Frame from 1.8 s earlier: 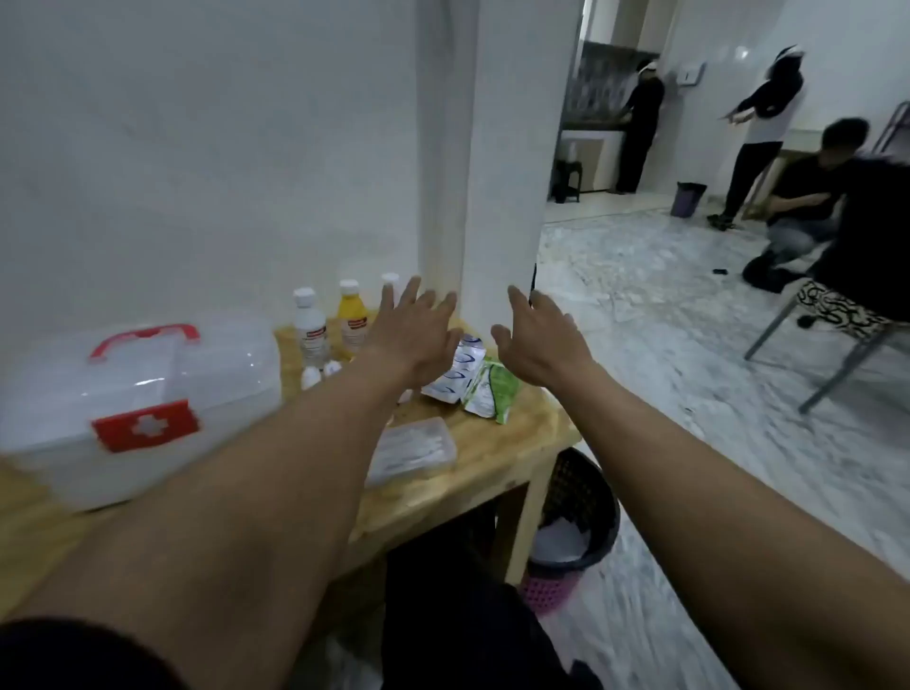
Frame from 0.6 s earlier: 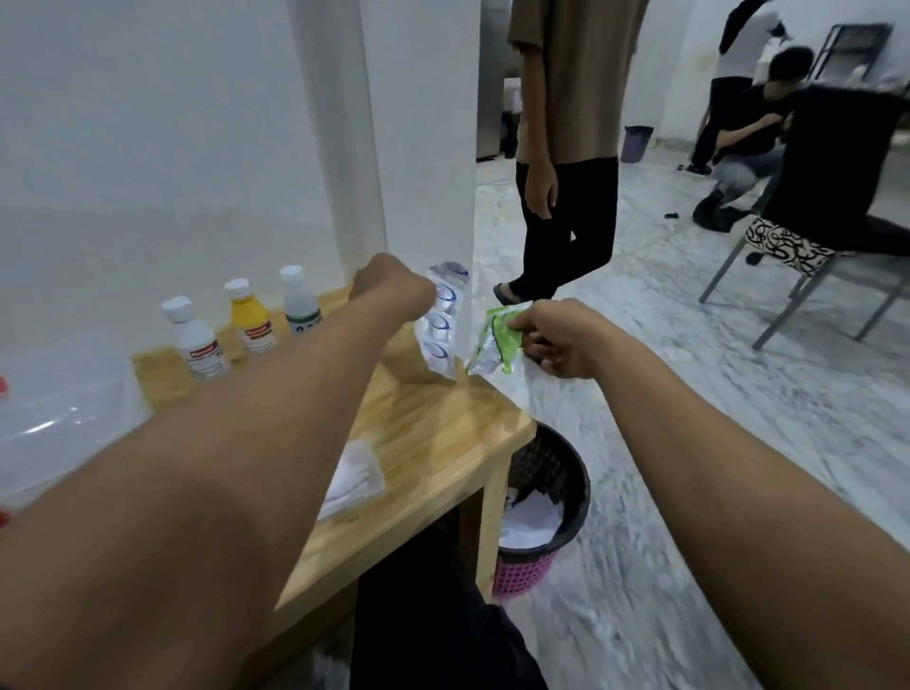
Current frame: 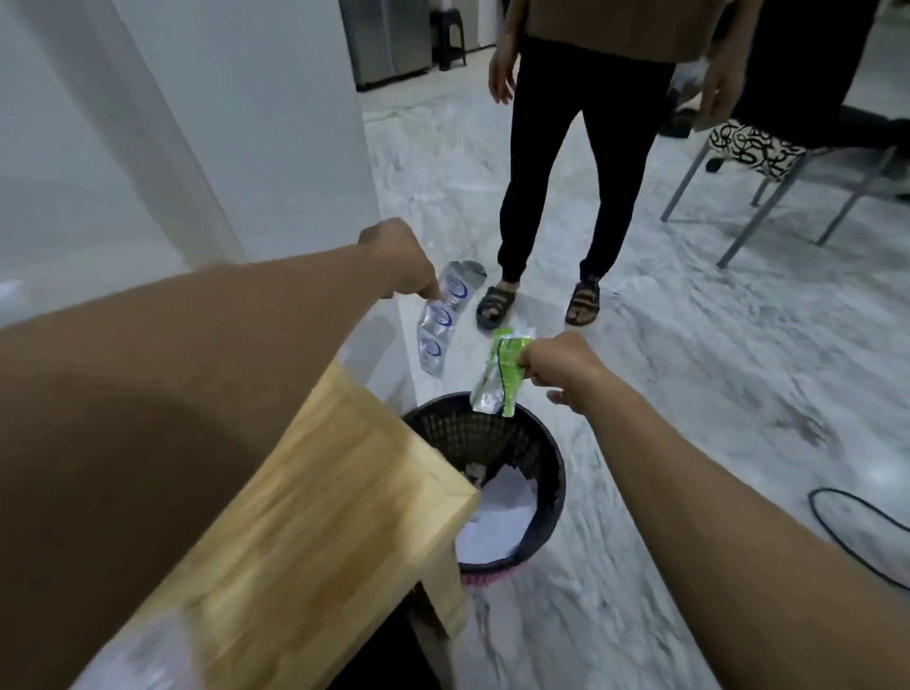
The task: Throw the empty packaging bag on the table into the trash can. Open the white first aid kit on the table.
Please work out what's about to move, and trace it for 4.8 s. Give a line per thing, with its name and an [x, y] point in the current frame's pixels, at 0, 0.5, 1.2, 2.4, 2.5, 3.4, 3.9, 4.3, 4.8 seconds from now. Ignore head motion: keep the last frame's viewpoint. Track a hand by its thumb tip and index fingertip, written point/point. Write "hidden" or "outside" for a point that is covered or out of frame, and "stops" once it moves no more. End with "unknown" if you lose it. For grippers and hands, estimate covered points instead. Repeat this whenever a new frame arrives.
silver and blue empty wrapper strip: [445, 314] [469, 392] [468, 454] hidden hidden hidden hidden hidden hidden
green and silver empty packet: [502, 373] [512, 440] [498, 475] hidden hidden hidden hidden hidden hidden
left hand: [440, 299]/[417, 287] [464, 376]/[458, 365] [479, 369]/[461, 367] outside unknown
right hand: [526, 366]/[536, 360] [536, 448]/[548, 434] [536, 422]/[538, 422] outside outside unknown

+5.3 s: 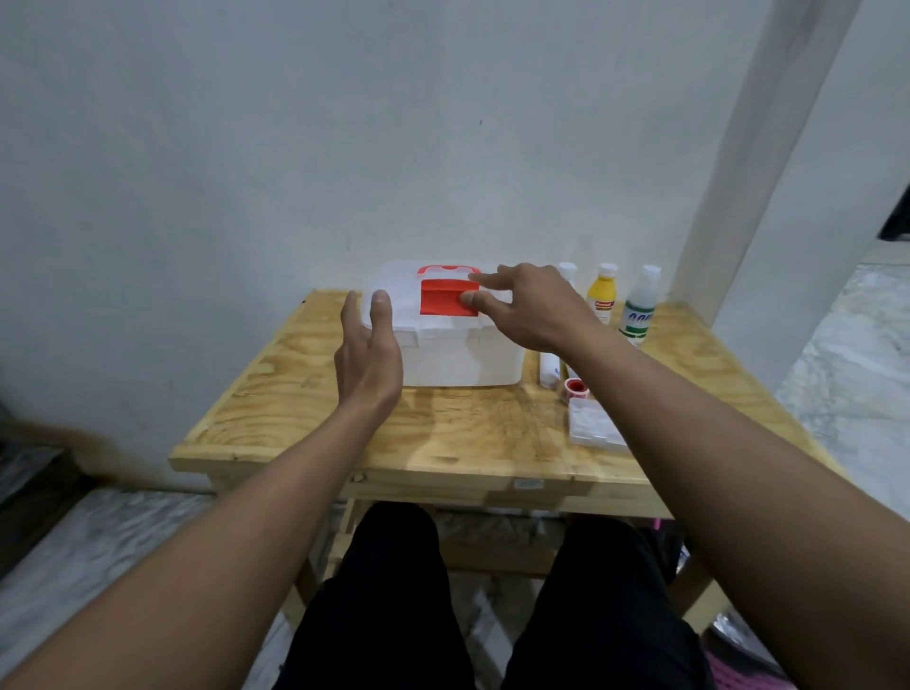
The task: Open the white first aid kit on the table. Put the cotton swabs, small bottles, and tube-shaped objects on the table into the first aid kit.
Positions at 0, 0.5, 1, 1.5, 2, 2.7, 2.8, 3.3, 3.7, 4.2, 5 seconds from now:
white first aid kit with red latch: [446, 331] [448, 326] [448, 316] [445, 329] [445, 338] [440, 351] stops
clear cotton swab case: [597, 424] [597, 424] [597, 424] [597, 424] [597, 424] [597, 424] [597, 424] [597, 424] [597, 424] [597, 424] [622, 429]
left hand: [377, 292]/[354, 286] [375, 272]/[363, 246] [370, 194]/[384, 222] [375, 177]/[391, 220] [392, 245]/[387, 250] [383, 272]/[377, 282] [381, 272]/[374, 284] [390, 282]/[370, 281] [388, 285]/[374, 282] [390, 272]/[376, 268] [478, 326]/[457, 299]
right hand: [465, 288]/[474, 272] [466, 229]/[478, 247] [516, 165]/[507, 212] [521, 220]/[526, 221] [512, 273]/[536, 244] [511, 284]/[514, 297] [505, 280]/[505, 303] [490, 296]/[506, 280] [492, 296]/[506, 281] [494, 288]/[504, 291] [606, 427]/[619, 400]

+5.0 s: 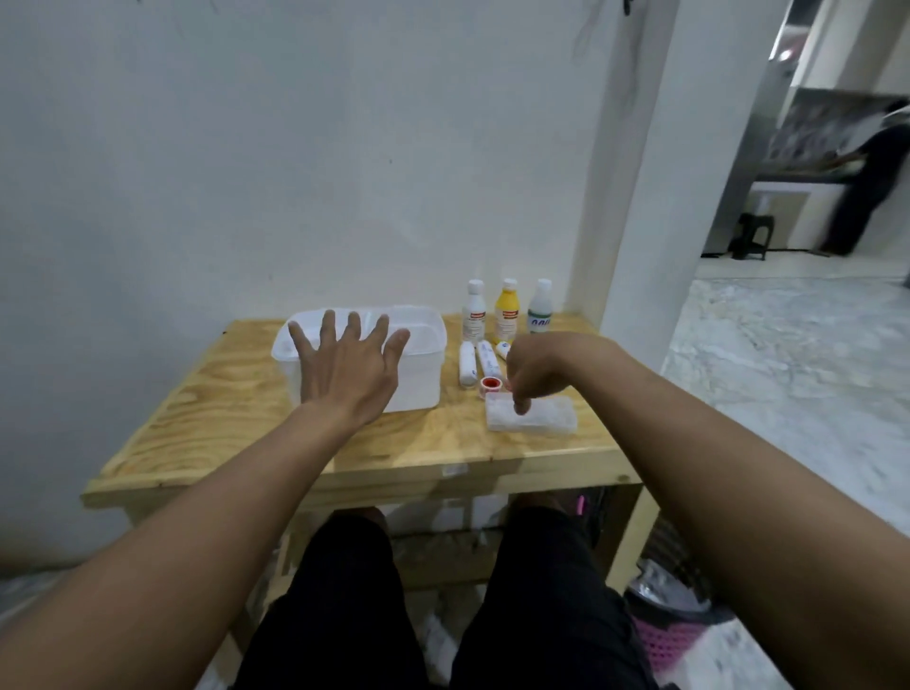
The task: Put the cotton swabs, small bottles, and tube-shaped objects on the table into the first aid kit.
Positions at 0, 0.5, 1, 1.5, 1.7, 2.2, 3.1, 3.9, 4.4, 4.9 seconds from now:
clear cotton swab case: [530, 413] [521, 400] [464, 311] [417, 315] [409, 326] [406, 338] hidden hidden hidden hidden
left hand: [399, 332]/[380, 313] [395, 332]/[372, 311] [343, 307]/[325, 287] [337, 318]/[312, 301] [336, 320]/[311, 300] [336, 315]/[314, 301] [333, 321]/[316, 303] [353, 315]/[323, 306] [441, 299]/[421, 282] [511, 384]/[491, 375]
right hand: [515, 409]/[524, 387] [523, 419]/[541, 395] [462, 332]/[477, 306] [391, 324]/[427, 309] [384, 325]/[420, 315] [374, 350]/[416, 339] [378, 367]/[392, 359] [401, 321]/[398, 328] [486, 285]/[470, 291] [533, 347]/[524, 338]

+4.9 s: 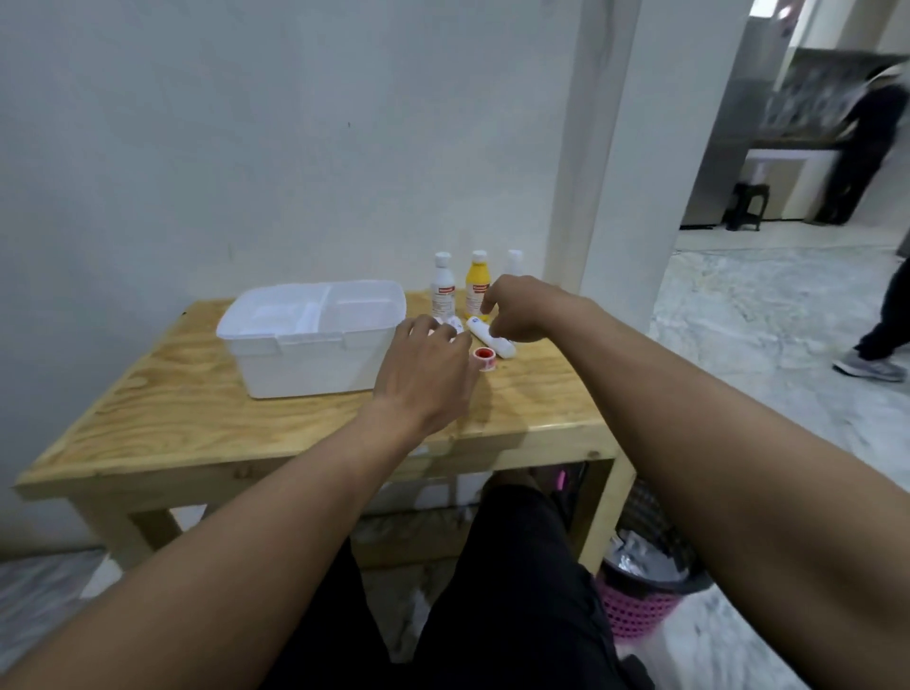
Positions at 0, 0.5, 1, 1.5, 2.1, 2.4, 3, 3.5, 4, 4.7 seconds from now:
small red and white tape roll: [461, 366] [466, 367] [471, 368] [454, 329] [275, 278] [254, 305] [244, 330] stops
small red and white tape roll: [483, 357] [482, 357] [491, 348] [485, 325] [369, 266] [313, 272] [277, 303] [272, 320] stops
left hand: [472, 361]/[454, 352] [458, 373]/[451, 342] [473, 361]/[462, 352] [462, 336]/[451, 319] [282, 280]/[273, 275] [265, 304]/[254, 298] [249, 328]/[229, 322] [245, 326]/[228, 321] [236, 316]/[230, 314] [418, 268]/[419, 252]
right hand: [497, 321]/[490, 313] [479, 360]/[491, 351] [487, 353]/[501, 349] [479, 332]/[485, 324] [358, 268]/[372, 276] [300, 274]/[323, 278] [273, 308]/[283, 302] [270, 328]/[280, 318] [286, 307]/[290, 317] [484, 278]/[464, 283]

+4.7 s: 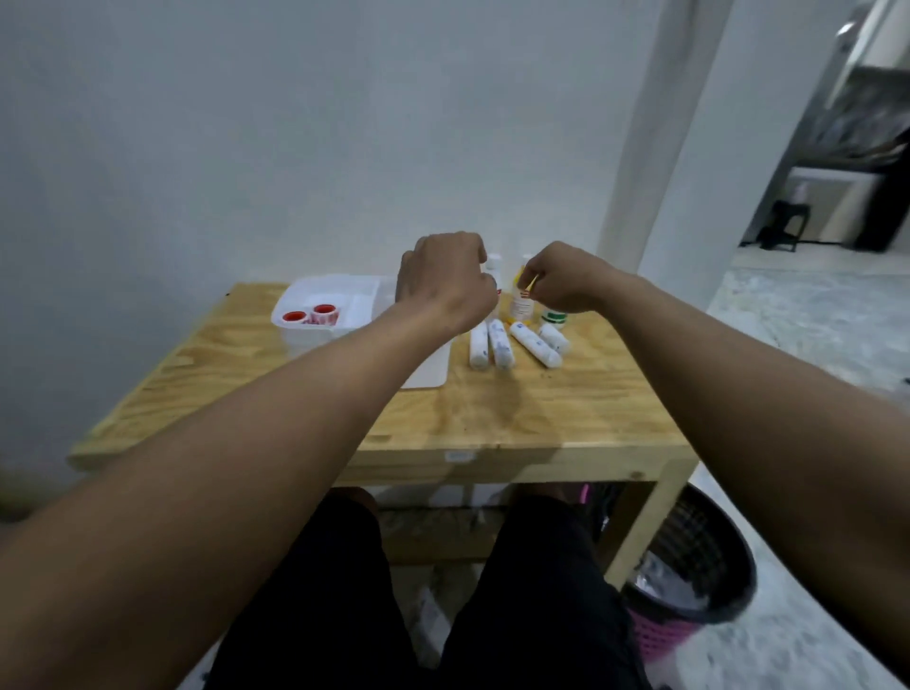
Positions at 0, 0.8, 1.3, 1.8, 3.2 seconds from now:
white wrapped gauze roll: [535, 344] [556, 356] [551, 356] [538, 300] [357, 309]
short white wrapped gauze roll: [553, 337] [572, 337] [585, 341] [586, 310] [389, 271]
left hand: [482, 270]/[481, 253] [552, 332]/[540, 326] [557, 333]/[544, 323] [547, 281]/[525, 273] [370, 294]/[343, 292]
right hand: [543, 285]/[518, 288] [562, 328]/[582, 334] [579, 340]/[594, 350] [588, 312]/[606, 319] [391, 270]/[405, 274]

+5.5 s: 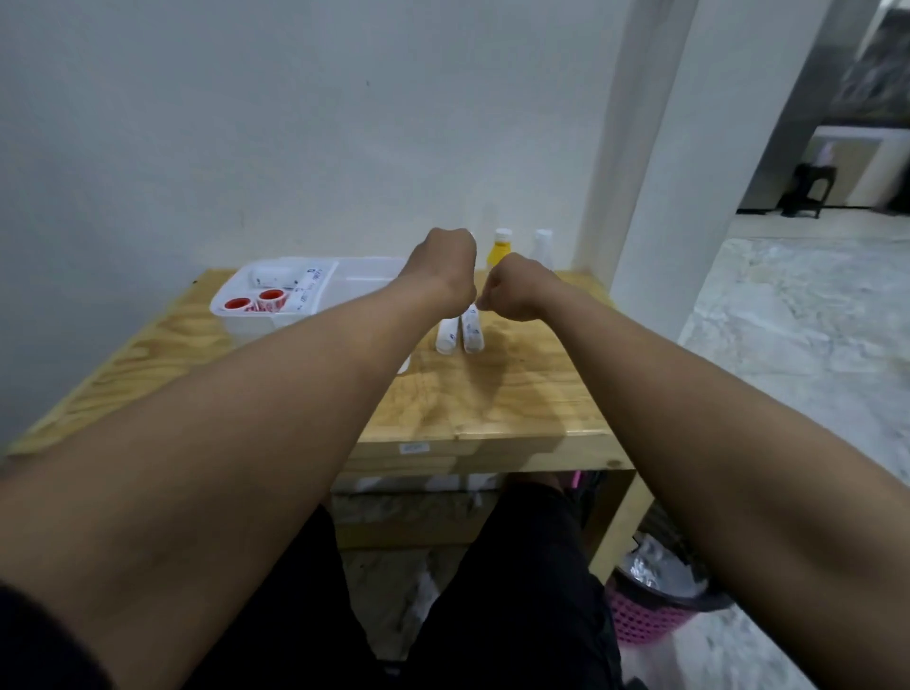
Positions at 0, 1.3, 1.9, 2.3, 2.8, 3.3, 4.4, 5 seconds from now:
white wrapped gauze roll: [446, 336] [467, 328] [400, 227] [353, 215] [344, 261] [345, 301] [342, 305] hidden
white wrapped gauze roll: [472, 329] [519, 314] [469, 225] [412, 215] [383, 272] [382, 293] [377, 300] hidden
left hand: [454, 285]/[463, 269] [474, 306]/[470, 299] [402, 234]/[397, 230] [362, 212]/[351, 213] [339, 236]/[328, 243] [349, 288]/[356, 277] [349, 297]/[355, 294] [343, 296]/[351, 290]
right hand: [477, 302]/[491, 300] [524, 319]/[530, 316] [472, 234]/[482, 245] [413, 214]/[409, 219] [387, 265]/[392, 266] [387, 297]/[378, 292] [364, 282]/[370, 299] [375, 295]/[386, 303]

